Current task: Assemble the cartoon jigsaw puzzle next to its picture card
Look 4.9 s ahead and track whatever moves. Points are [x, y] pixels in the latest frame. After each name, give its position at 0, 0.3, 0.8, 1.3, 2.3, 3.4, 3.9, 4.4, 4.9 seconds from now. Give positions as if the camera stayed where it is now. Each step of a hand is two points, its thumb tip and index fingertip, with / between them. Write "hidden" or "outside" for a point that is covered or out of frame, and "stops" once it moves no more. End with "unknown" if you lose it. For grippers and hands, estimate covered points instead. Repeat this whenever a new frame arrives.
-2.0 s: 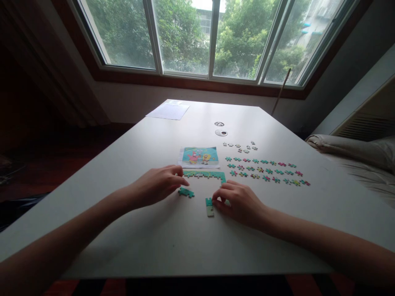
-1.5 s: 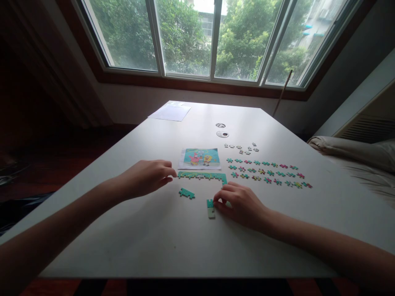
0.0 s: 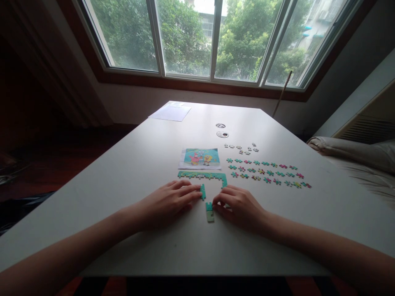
teal puzzle edge piece: [202, 188] [202, 188] [207, 191] [210, 192] [209, 187] [209, 197] stops
teal puzzle edge piece: [204, 196] [204, 196] [205, 199] [203, 195] [213, 190] stops
left hand: [191, 205]/[203, 197] [191, 205]/[204, 199] [188, 203]/[203, 202] [195, 199]/[200, 197] [210, 183]/[205, 190] [197, 212]/[204, 211] [197, 213]/[206, 211] [196, 213]/[205, 209] [196, 213]/[206, 207]
right hand: [216, 205]/[215, 207] [217, 200]/[214, 202] [210, 195]/[203, 194] [211, 196]/[209, 191] [216, 190]/[213, 188] [213, 201]/[213, 195] [209, 198]/[208, 196] [217, 185]/[213, 182] [215, 189]/[213, 187]

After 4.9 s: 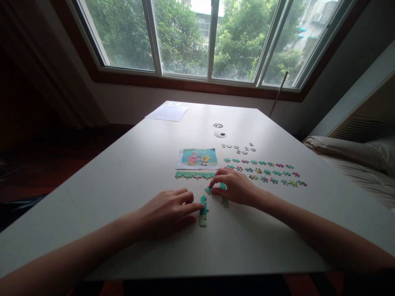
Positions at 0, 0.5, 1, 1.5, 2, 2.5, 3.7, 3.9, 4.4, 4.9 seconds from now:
short teal and green puzzle strip: [203, 216] [203, 216] [204, 215] [203, 215] [203, 216] [203, 214] [189, 215] [189, 215] [195, 219] [176, 209]
teal puzzle edge piece: [204, 201] [204, 200] [205, 200] [204, 200] [204, 200] [203, 199] [191, 200] [191, 200] [194, 203] [179, 194]
teal puzzle edge piece: [209, 190] [208, 190] [206, 192] [205, 194] [204, 193] [203, 191] [192, 192] [192, 192] [194, 195] [181, 185]
left hand: [192, 216]/[203, 210] [193, 216]/[204, 208] [193, 217]/[204, 207] [192, 217]/[203, 207] [192, 217]/[203, 208] [191, 216]/[203, 207] [178, 192]/[186, 186] [168, 178]/[174, 175] [171, 180]/[179, 180] [172, 181]/[178, 183]
right hand: [213, 190]/[211, 189] [213, 188]/[212, 190] [211, 192]/[210, 192] [207, 192]/[206, 193] [208, 192]/[206, 195] [216, 184]/[212, 184] [231, 187]/[228, 188] [221, 191]/[219, 192] [201, 193]/[200, 194] [188, 184]/[188, 185]

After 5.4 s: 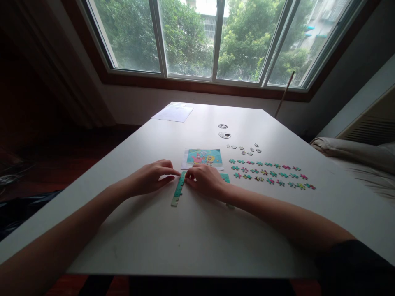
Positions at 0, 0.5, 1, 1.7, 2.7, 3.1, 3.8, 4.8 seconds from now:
long teal puzzle border section: [225, 178] [225, 178] [225, 178] [199, 176] stops
left hand: [173, 177]/[181, 178] [173, 177]/[182, 178] [171, 177]/[180, 178] [170, 196]/[181, 171] [169, 200]/[182, 173] stops
right hand: [188, 178]/[187, 180] [187, 177]/[185, 178] [198, 175]/[194, 173] [221, 198]/[218, 181] [222, 200]/[219, 182] [222, 197]/[221, 177] [220, 198]/[219, 177] [220, 203]/[220, 177]

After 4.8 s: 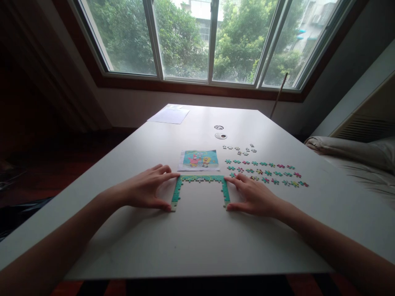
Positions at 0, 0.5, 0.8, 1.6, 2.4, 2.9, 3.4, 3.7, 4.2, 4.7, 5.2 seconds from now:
pale green puzzle piece: [246, 154] [246, 154] [246, 153] [247, 152] [205, 201] [205, 198] [205, 197] [201, 194] stops
pale green puzzle piece: [225, 147] [225, 147] [225, 147] [225, 147] [225, 147] [225, 147] [225, 146] [220, 148] [213, 198] stops
left hand: [171, 208]/[182, 176] [172, 198]/[181, 173] [172, 185]/[179, 174] [172, 182]/[179, 177] [175, 183]/[181, 181] [192, 209]/[202, 200] [192, 225]/[206, 207] [190, 223]/[203, 201] [192, 218]/[203, 201] [194, 215]/[202, 202] [194, 213]/[201, 203]
right hand: [227, 208]/[224, 178] [233, 193]/[228, 177] [247, 161]/[244, 160] [246, 153]/[246, 152] [208, 200]/[206, 199] [230, 143]/[228, 144] [225, 147]/[224, 145] [219, 149]/[221, 149] [214, 196]/[214, 194] [220, 168]/[220, 169] [229, 146]/[228, 145]

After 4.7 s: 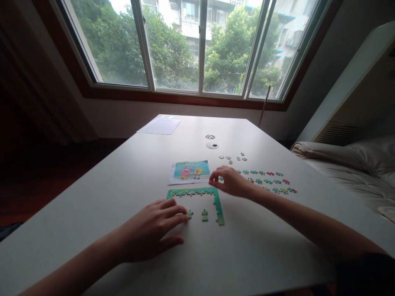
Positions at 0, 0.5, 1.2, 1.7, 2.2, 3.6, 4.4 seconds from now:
long teal puzzle border section: [194, 191] [194, 191] [194, 191] [194, 191] [194, 191] [204, 201] [217, 202]
short teal and green puzzle strip: [162, 224] [162, 224] [162, 224] [162, 224] [162, 224] [176, 233] [194, 233]
teal puzzle edge piece: [165, 210] [165, 210] [165, 210] [165, 210] [165, 210] [178, 218] [194, 219]
teal puzzle edge piece: [168, 201] [168, 201] [168, 201] [168, 201] [168, 201] [179, 210] [194, 211]
pale green puzzle piece: [189, 214] [189, 214] [187, 217] [187, 217] [187, 217] [187, 217] [201, 216]
pale green puzzle piece: [222, 157] [222, 158] [223, 160] [192, 202] [192, 207] [198, 210] [209, 212]
left hand: [183, 239]/[192, 223] [183, 237]/[191, 224] [178, 230]/[185, 219] [162, 206]/[168, 200] [162, 206]/[167, 204] [176, 235]/[183, 204] [195, 233]/[197, 204]
right hand: [210, 183]/[210, 184] [219, 158]/[219, 157] [222, 161]/[221, 159] [194, 205]/[193, 201] [207, 218]/[204, 216] [233, 230]/[222, 205] [247, 233]/[235, 209]

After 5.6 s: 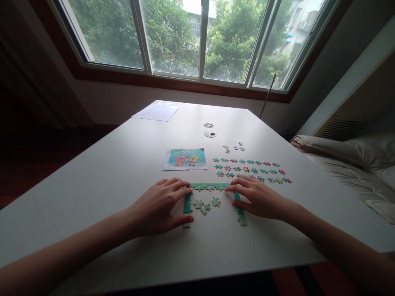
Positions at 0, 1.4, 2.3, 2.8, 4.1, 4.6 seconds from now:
pale green puzzle piece: [198, 205] [204, 205] [203, 208] [196, 215] stops
left hand: [192, 218]/[195, 191] [190, 217]/[201, 205] [185, 217]/[194, 186] [187, 217]/[194, 186] [187, 208]/[196, 198] [181, 217]/[192, 223]
right hand: [235, 203]/[225, 193] [220, 214]/[212, 212] [208, 206]/[209, 208] [202, 213]/[203, 215] [228, 197]/[226, 196] [223, 205]/[220, 203]

